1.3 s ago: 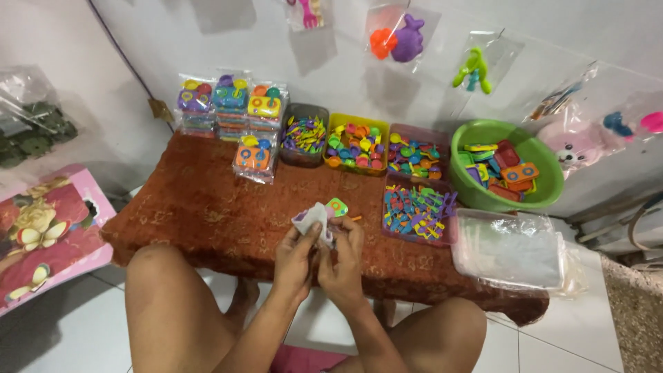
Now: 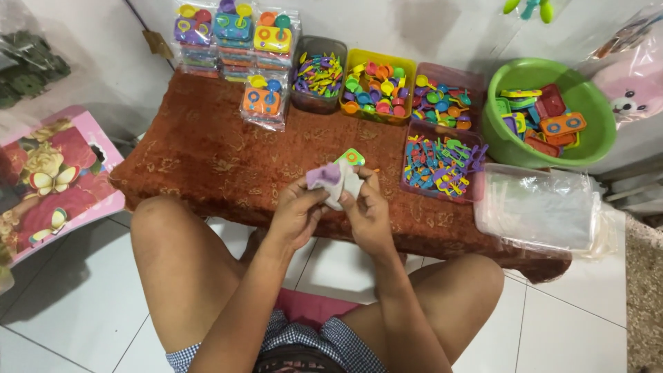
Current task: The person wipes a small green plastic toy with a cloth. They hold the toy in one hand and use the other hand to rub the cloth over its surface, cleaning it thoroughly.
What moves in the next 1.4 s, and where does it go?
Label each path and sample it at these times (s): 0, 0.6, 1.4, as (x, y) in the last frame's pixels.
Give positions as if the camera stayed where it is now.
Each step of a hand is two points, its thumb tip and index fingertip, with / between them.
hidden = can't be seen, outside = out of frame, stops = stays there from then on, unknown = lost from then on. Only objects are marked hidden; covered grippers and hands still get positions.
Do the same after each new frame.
left hand: (330, 193)/(330, 176) (327, 171)/(327, 166) (331, 180)/(328, 174)
right hand: (341, 193)/(336, 190) (327, 187)/(326, 190) (329, 194)/(327, 180)

